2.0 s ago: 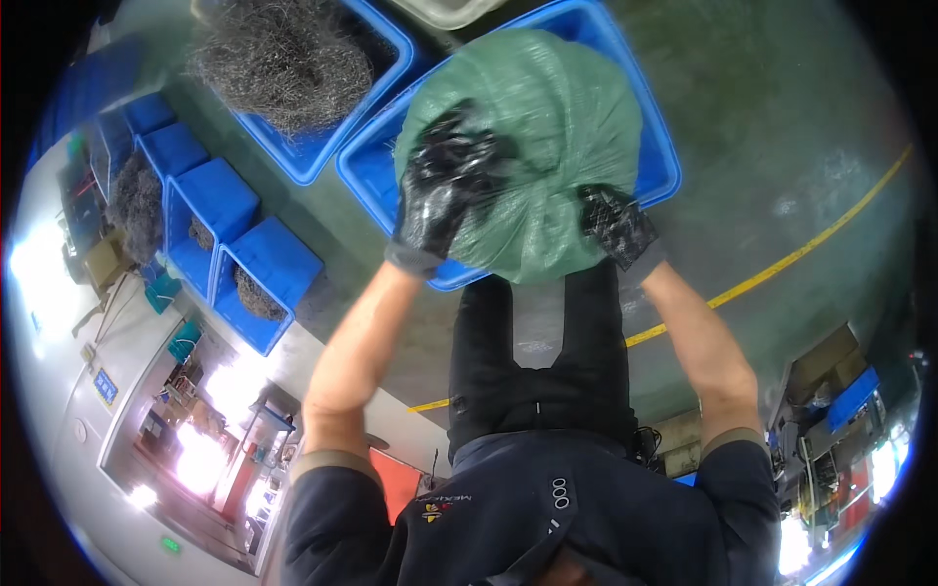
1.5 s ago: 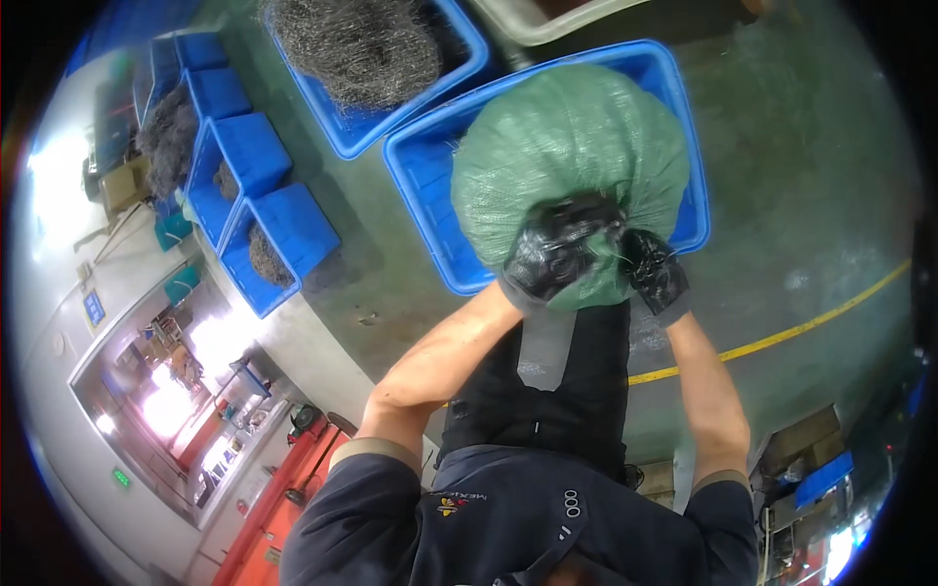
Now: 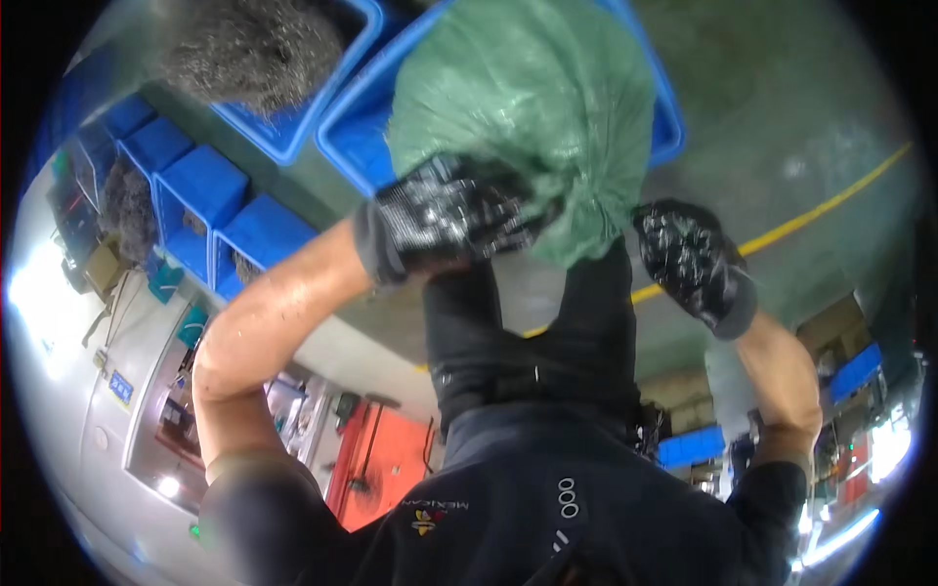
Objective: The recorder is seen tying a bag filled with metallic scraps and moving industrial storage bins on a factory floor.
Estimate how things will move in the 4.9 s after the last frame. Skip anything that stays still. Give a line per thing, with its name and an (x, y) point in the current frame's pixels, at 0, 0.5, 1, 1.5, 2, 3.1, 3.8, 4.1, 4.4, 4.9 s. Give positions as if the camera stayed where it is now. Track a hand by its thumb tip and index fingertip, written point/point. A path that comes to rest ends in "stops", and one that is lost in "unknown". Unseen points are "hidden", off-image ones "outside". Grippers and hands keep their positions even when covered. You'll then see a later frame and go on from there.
full green woven sack: (525, 114) (533, 114) (515, 104) (474, 103) (488, 112) (508, 118) (512, 108) (516, 101) (516, 99) (508, 102)
left hand: (496, 233)/(521, 215) (490, 221)/(524, 202) (522, 237)/(544, 202) (551, 184)/(548, 141) (537, 178)/(545, 138) (489, 157)/(502, 121) (499, 167)/(496, 117) (551, 146)/(533, 79) (549, 116)/(530, 68) (533, 117)/(542, 74)
right hand: (653, 249)/(644, 219) (684, 220)/(660, 207) (653, 206)/(621, 173) (521, 139)/(489, 118) (582, 179)/(529, 137) (511, 135)/(497, 112) (565, 121)/(526, 98) (565, 111)/(522, 80) (554, 102)/(528, 87) (562, 141)/(541, 109)

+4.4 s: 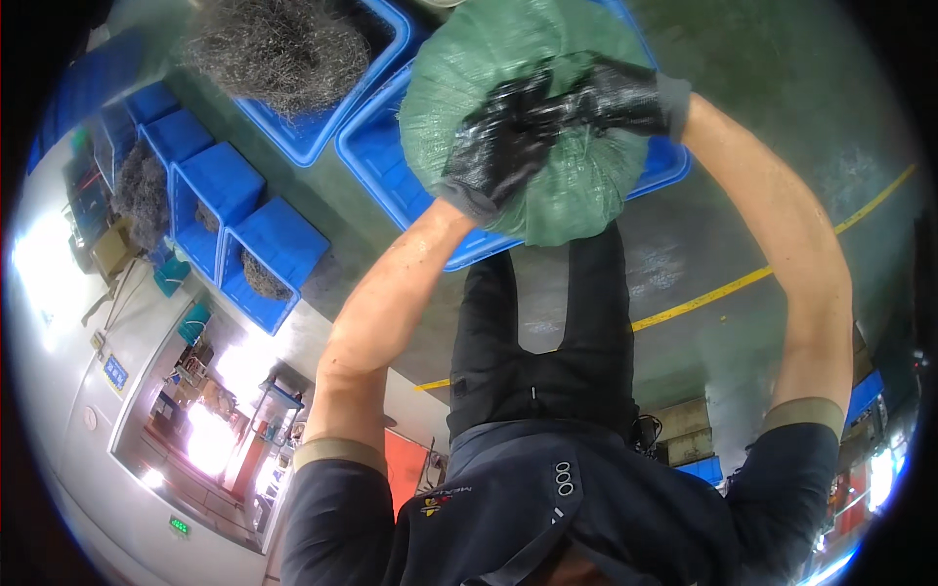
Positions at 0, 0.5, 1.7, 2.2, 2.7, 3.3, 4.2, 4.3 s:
full green woven sack: (528, 114) (521, 118) (527, 109) (522, 109) (510, 119) (546, 131) (519, 111) (517, 109)
left hand: (556, 132)/(541, 89) (542, 132)/(551, 93) (524, 141)/(526, 117) (547, 145)/(564, 114) (515, 146)/(537, 110) (400, 280)/(405, 270) (567, 407)/(570, 399) (565, 407)/(568, 399)
right hand: (561, 117)/(539, 105) (567, 154)/(550, 124) (599, 144)/(573, 119) (598, 132)/(564, 113) (600, 157)/(587, 133) (599, 156)/(593, 112) (570, 122)/(560, 71) (572, 121)/(561, 71)

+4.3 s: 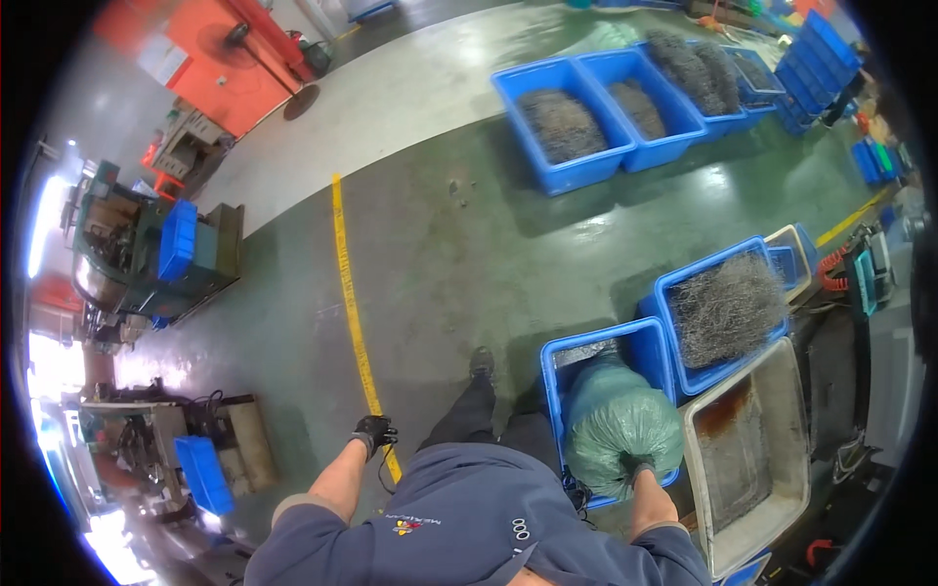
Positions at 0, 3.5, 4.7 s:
full green woven sack: (621, 425) (398, 30) outside
left hand: (386, 421)/(392, 423) (316, 18)/(316, 21) outside
right hand: (614, 457)/(633, 451) (404, 25)/(407, 26) outside

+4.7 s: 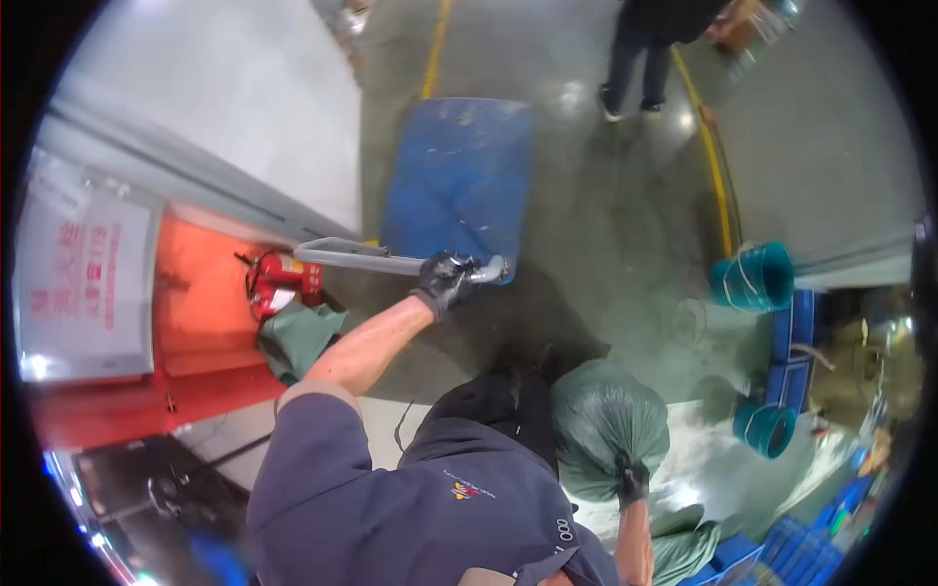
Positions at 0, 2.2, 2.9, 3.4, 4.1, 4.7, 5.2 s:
full green woven sack: (608, 432) (367, 406) (399, 375) (395, 350) (389, 477) hidden hidden
blue platform cart with metal handle: (459, 183) (420, 305) (400, 328) (400, 328) (400, 328) hidden hidden
left hand: (475, 270)/(469, 268) (388, 474)/(362, 472) (603, 456)/(610, 460) (616, 503)/(620, 503) (569, 563)/(573, 562) (584, 581)/(585, 578) outside
right hand: (628, 462)/(622, 454) (359, 381)/(361, 377) (350, 352)/(362, 354) (338, 315)/(345, 330) (460, 499)/(465, 491) (423, 561)/(424, 556) outside

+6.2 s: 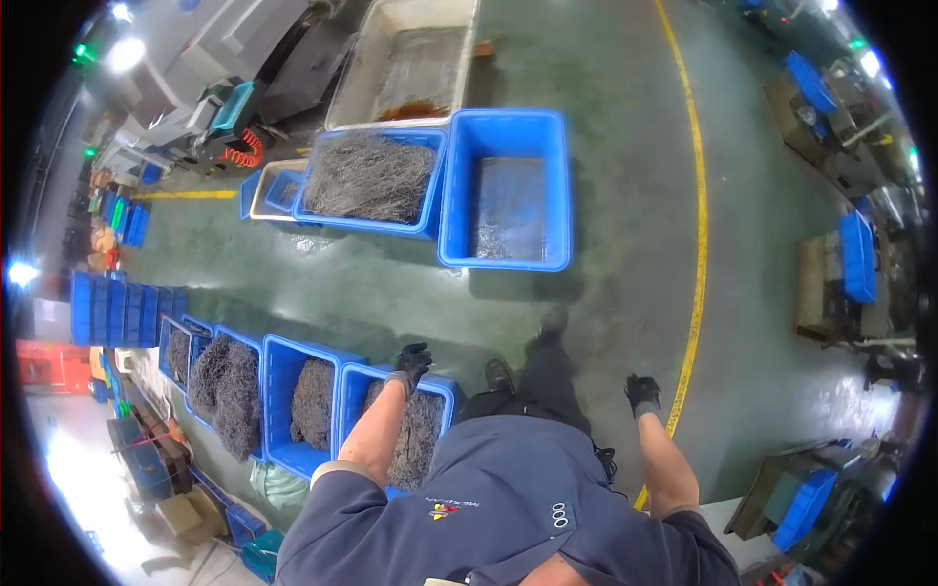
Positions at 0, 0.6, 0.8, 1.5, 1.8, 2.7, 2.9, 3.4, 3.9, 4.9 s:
large blue plastic bin: (507, 190) (501, 191) (510, 191) (587, 170) (603, 184) (568, 35) outside outside outside outside
left hand: (430, 353)/(433, 348) (439, 367)/(435, 364) (449, 332)/(448, 330) (456, 301)/(459, 297) (503, 266)/(508, 272) (527, 98)/(531, 117) (511, 56)/(520, 77) (486, 14)/(497, 28) outside outside
right hand: (628, 378)/(634, 386) (521, 276)/(520, 279) (537, 268)/(532, 273) (636, 151)/(646, 161) (655, 182)/(661, 183) outside outside outside outside outside

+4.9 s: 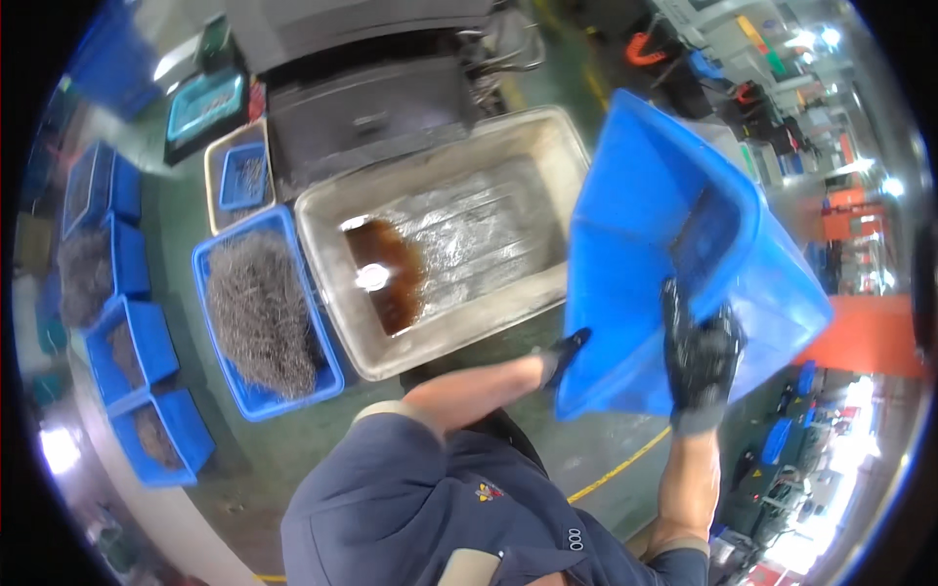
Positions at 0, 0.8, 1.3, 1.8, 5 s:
large blue plastic bin: (682, 264) (672, 303) (608, 278) (653, 365) hidden
left hand: (592, 329)/(601, 346) (577, 369)/(588, 381) (565, 355)/(568, 365) (545, 378)/(527, 380) (416, 533)/(407, 524)
right hand: (693, 293)/(704, 294) (665, 353)/(673, 363) (656, 368)/(669, 373) (680, 446)/(677, 449) (515, 407)/(516, 416)

